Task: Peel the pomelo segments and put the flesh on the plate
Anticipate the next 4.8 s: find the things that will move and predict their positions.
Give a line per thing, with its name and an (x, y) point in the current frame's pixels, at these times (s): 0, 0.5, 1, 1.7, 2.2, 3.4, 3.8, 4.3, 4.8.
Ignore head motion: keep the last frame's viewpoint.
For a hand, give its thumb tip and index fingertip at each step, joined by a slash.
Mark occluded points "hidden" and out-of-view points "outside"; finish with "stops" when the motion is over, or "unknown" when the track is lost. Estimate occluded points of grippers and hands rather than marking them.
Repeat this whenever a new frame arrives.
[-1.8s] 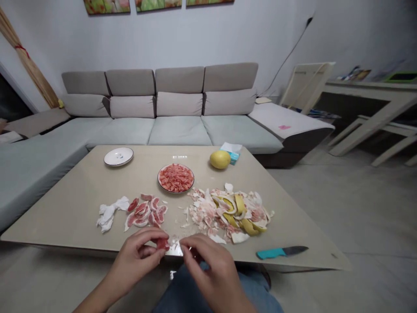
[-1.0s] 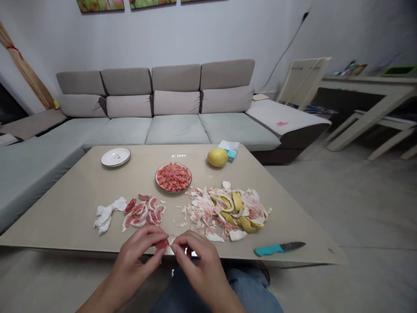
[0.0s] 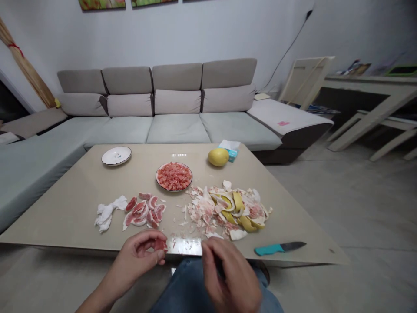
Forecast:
small piece of pink pomelo flesh: (160, 245) (166, 244) (169, 250) (174, 257) (171, 237) (177, 251) (174, 244) (173, 241) (168, 234)
left hand: (167, 251)/(169, 241) (170, 249)/(170, 237) (175, 255)/(176, 244) (173, 256)/(175, 255) (169, 238)/(170, 233) (179, 256)/(179, 253) (176, 248)/(175, 246) (169, 240)/(168, 236) (166, 234)/(165, 227)
right hand: (205, 244)/(200, 240) (197, 231)/(191, 224) (183, 258)/(174, 255) (208, 237)/(199, 235) (204, 224)/(204, 228) (179, 249)/(176, 249) (177, 248)/(176, 243) (183, 234)/(178, 234) (185, 228)/(177, 226)

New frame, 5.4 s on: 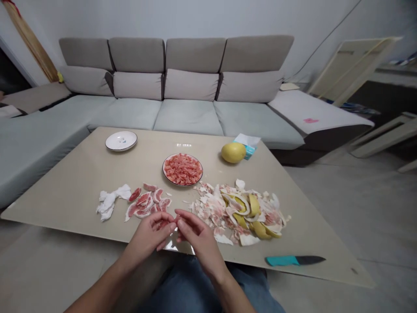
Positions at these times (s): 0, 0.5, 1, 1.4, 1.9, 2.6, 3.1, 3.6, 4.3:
small piece of pink pomelo flesh: (173, 221) (175, 209) (176, 162) (175, 184) (166, 228) (175, 286) (180, 296) (179, 298) (178, 285)
left hand: (178, 223)/(176, 224) (176, 205)/(175, 211) (180, 158)/(180, 156) (174, 181)/(177, 178) (162, 230)/(160, 218) (175, 290)/(176, 260) (176, 305)/(183, 280) (179, 305)/(179, 305) (178, 291)/(180, 284)
right hand: (178, 222)/(174, 214) (183, 204)/(178, 204) (195, 167)/(188, 162) (189, 189)/(184, 185) (180, 245)/(173, 235) (190, 296)/(179, 302) (177, 303)/(172, 286) (175, 309)/(175, 298) (177, 304)/(178, 271)

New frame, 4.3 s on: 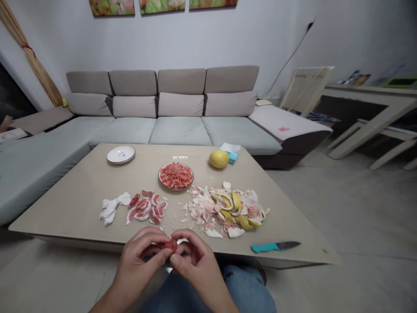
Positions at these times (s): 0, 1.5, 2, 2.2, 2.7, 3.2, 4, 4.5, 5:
small piece of pink pomelo flesh: (171, 246) (172, 239) (171, 239) (170, 236) (163, 227) (151, 226) (159, 219) (167, 228) (170, 244)
left hand: (171, 250)/(172, 245) (170, 242)/(170, 236) (167, 238)/(167, 233) (167, 236)/(167, 231) (161, 226)/(161, 221) (150, 224)/(149, 220) (158, 218)/(157, 216) (166, 232)/(164, 227) (170, 245)/(170, 240)
right hand: (169, 254)/(171, 240) (178, 239)/(175, 234) (176, 238)/(173, 233) (178, 238)/(174, 231) (179, 210)/(177, 208) (176, 163)/(176, 161) (175, 187)/(170, 180) (174, 232)/(166, 229) (176, 246)/(171, 252)

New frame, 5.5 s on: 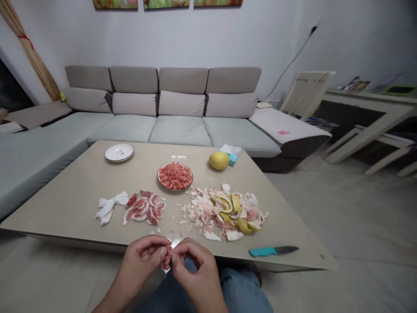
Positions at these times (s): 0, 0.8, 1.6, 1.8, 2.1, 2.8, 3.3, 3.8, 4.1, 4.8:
small piece of pink pomelo flesh: (167, 256) (165, 255) (155, 260) (155, 263) (156, 236) (159, 196) (175, 164) hidden hidden hidden
left hand: (170, 248)/(170, 245) (163, 240)/(167, 241) (176, 257)/(174, 269) (176, 260)/(169, 274) (166, 244)/(170, 253) (157, 188)/(162, 187) (182, 154)/(181, 155) (180, 167)/(180, 164) (186, 165)/(185, 162) (147, 173)/(147, 173)
right hand: (173, 255)/(169, 263) (174, 248)/(171, 255) (177, 262)/(172, 269) (181, 262)/(176, 270) (195, 235)/(192, 244) (195, 206)/(192, 192) (189, 208)/(189, 195) (185, 209)/(181, 211) (185, 212)/(181, 213) (185, 213)/(182, 218)

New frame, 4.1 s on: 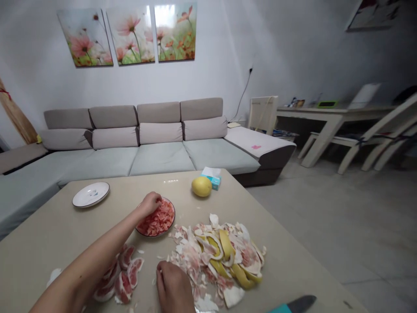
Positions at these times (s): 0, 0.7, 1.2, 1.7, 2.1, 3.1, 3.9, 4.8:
pomelo segment with white membrane: (123, 288) (123, 288) (123, 288) (121, 291) (128, 293) (129, 300) (133, 301) (125, 304)
left hand: (164, 201)/(164, 196) (117, 220)/(118, 218) (117, 299)/(129, 273) (124, 298)/(128, 290) (130, 301)/(131, 292) outside/(131, 287) outside/(137, 286) outside/(128, 286)
right hand: (164, 272)/(158, 274) (162, 275)/(159, 283) (152, 283)/(152, 301) (151, 288)/(150, 299) (131, 297)/(131, 285) outside/(130, 282) outside/(131, 282) outside/(129, 281)

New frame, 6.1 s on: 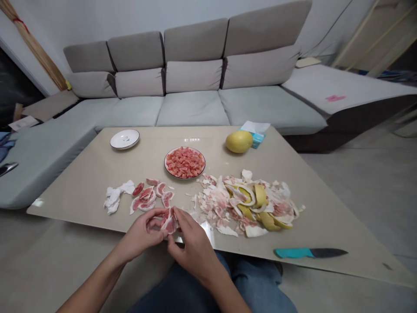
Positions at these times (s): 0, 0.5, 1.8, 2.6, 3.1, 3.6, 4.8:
pomelo segment with white membrane: (169, 222) (167, 226) (165, 231) (169, 226) (170, 226) (169, 220) (171, 223)
left hand: (169, 232)/(170, 213) (168, 236)/(169, 223) (165, 239)/(171, 221) (167, 234)/(173, 217) (169, 236)/(175, 219) (168, 229)/(172, 212) (166, 224)/(173, 212)
right hand: (174, 235)/(171, 206) (173, 237)/(165, 214) (173, 237)/(168, 233) (175, 236)/(168, 224) (176, 235)/(170, 226) (174, 230)/(169, 212) (181, 220)/(175, 214)

